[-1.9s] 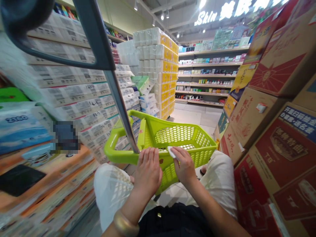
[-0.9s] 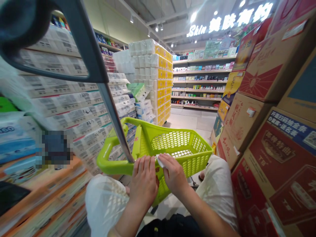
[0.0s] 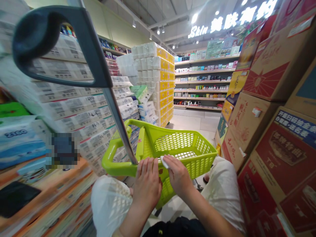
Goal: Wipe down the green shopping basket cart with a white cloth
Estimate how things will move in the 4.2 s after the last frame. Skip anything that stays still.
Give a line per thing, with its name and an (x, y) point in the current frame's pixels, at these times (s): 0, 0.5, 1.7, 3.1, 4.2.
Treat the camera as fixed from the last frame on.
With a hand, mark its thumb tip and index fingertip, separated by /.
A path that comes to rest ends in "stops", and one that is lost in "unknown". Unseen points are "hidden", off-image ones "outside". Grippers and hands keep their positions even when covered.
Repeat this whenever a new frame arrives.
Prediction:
white cloth: (164, 162) (173, 161) (171, 168) (173, 162) (173, 161)
left hand: (157, 176)/(157, 160) (158, 176)/(157, 160) (153, 176)/(157, 161) (163, 173)/(165, 160) (159, 173)/(163, 162)
right hand: (171, 167)/(161, 158) (177, 168)/(168, 158) (175, 172)/(165, 164) (179, 166)/(170, 157) (179, 166)/(170, 157)

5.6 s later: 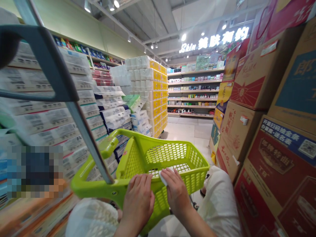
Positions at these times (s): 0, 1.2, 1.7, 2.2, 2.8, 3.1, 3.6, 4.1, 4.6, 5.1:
white cloth: (164, 177) (164, 175) (162, 176) (169, 172) (180, 168) (177, 169) (180, 169) (171, 171) (167, 174) (167, 175)
left hand: (148, 189)/(153, 177) (144, 187)/(149, 175) (150, 184)/(153, 170) (158, 186)/(162, 173) (156, 186)/(160, 173) (156, 186)/(160, 173) (156, 185)/(161, 172) (156, 186)/(162, 173) stops
right hand: (172, 182)/(161, 172) (173, 180)/(163, 170) (169, 181)/(159, 172) (176, 178)/(166, 168) (181, 175)/(172, 166) (180, 175)/(170, 166) (181, 176)/(172, 166) (176, 178)/(167, 168) (175, 179)/(166, 169) (175, 180)/(165, 171)

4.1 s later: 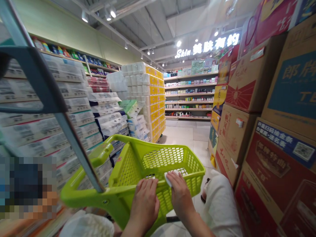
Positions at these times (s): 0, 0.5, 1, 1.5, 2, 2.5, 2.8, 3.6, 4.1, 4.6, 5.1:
green shopping basket cart: (147, 171) (147, 173) (146, 175) (145, 176) (145, 176) (144, 176) stops
white cloth: (169, 178) (165, 182) (164, 184) (170, 182) (175, 181) (178, 181) (165, 185) (172, 185) (167, 188) (171, 187) (176, 187)
left hand: (154, 196)/(160, 182) (154, 196)/(159, 183) (153, 199)/(158, 184) (152, 199)/(157, 186) (152, 199)/(157, 186) (150, 200)/(155, 187) (148, 200)/(154, 188) (160, 202)/(165, 186) stops
right hand: (175, 186)/(164, 176) (174, 188)/(164, 177) (173, 189)/(162, 179) (176, 188)/(166, 179) (178, 188)/(168, 177) (180, 188)/(170, 177) (172, 191)/(162, 181) (180, 192)/(170, 181) (175, 195)/(165, 184) (179, 194)/(168, 183) (182, 194)/(172, 182)

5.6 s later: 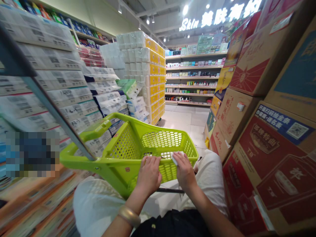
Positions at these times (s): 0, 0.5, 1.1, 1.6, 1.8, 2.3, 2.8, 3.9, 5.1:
white cloth: (176, 157) (177, 157) (168, 160) (168, 160) (180, 157) (179, 157) (181, 157) (166, 161) (178, 158)

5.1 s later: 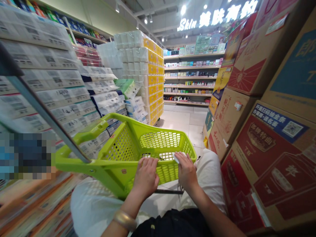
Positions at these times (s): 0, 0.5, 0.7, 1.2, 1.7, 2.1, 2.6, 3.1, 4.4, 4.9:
green shopping basket cart: (140, 151) (142, 150) (144, 149) (149, 146) (152, 145) (153, 144) stops
white cloth: (177, 158) (176, 156) (171, 156) (180, 154) (183, 157) (177, 159) (178, 163) (172, 170) (173, 163) (164, 171)
left hand: (156, 174)/(159, 161) (159, 173)/(162, 159) (160, 172)/(164, 158) (162, 167)/(165, 155) (158, 162)/(161, 153) (166, 168)/(171, 153) (165, 168)/(170, 153) (159, 171)/(161, 153) (159, 177)/(158, 165) (157, 176)/(158, 166)
right hand: (179, 164)/(171, 155) (177, 162)/(169, 154) (175, 161)/(167, 154) (183, 160)/(175, 151) (186, 161)/(178, 153) (182, 165)/(173, 156) (184, 171)/(174, 161) (177, 175)/(167, 168) (176, 171)/(166, 163) (171, 175)/(160, 168)

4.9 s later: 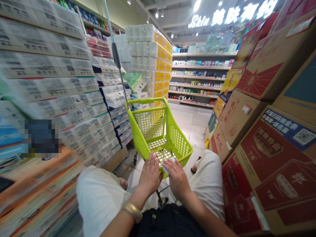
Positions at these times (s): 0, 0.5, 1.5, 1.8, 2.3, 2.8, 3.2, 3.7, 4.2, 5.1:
white cloth: (166, 166) (166, 167) (173, 162) (175, 161) (177, 159) (175, 161) (173, 162) (167, 164) (162, 169) (171, 162)
right hand: (173, 170)/(164, 163) (173, 170)/(163, 163) (175, 170)/(166, 161) (177, 167)/(169, 159) (179, 166)/(170, 157) (176, 167)/(167, 159) (175, 168)/(165, 160) (172, 170)/(163, 162) (169, 172)/(160, 165) (176, 169)/(167, 161)

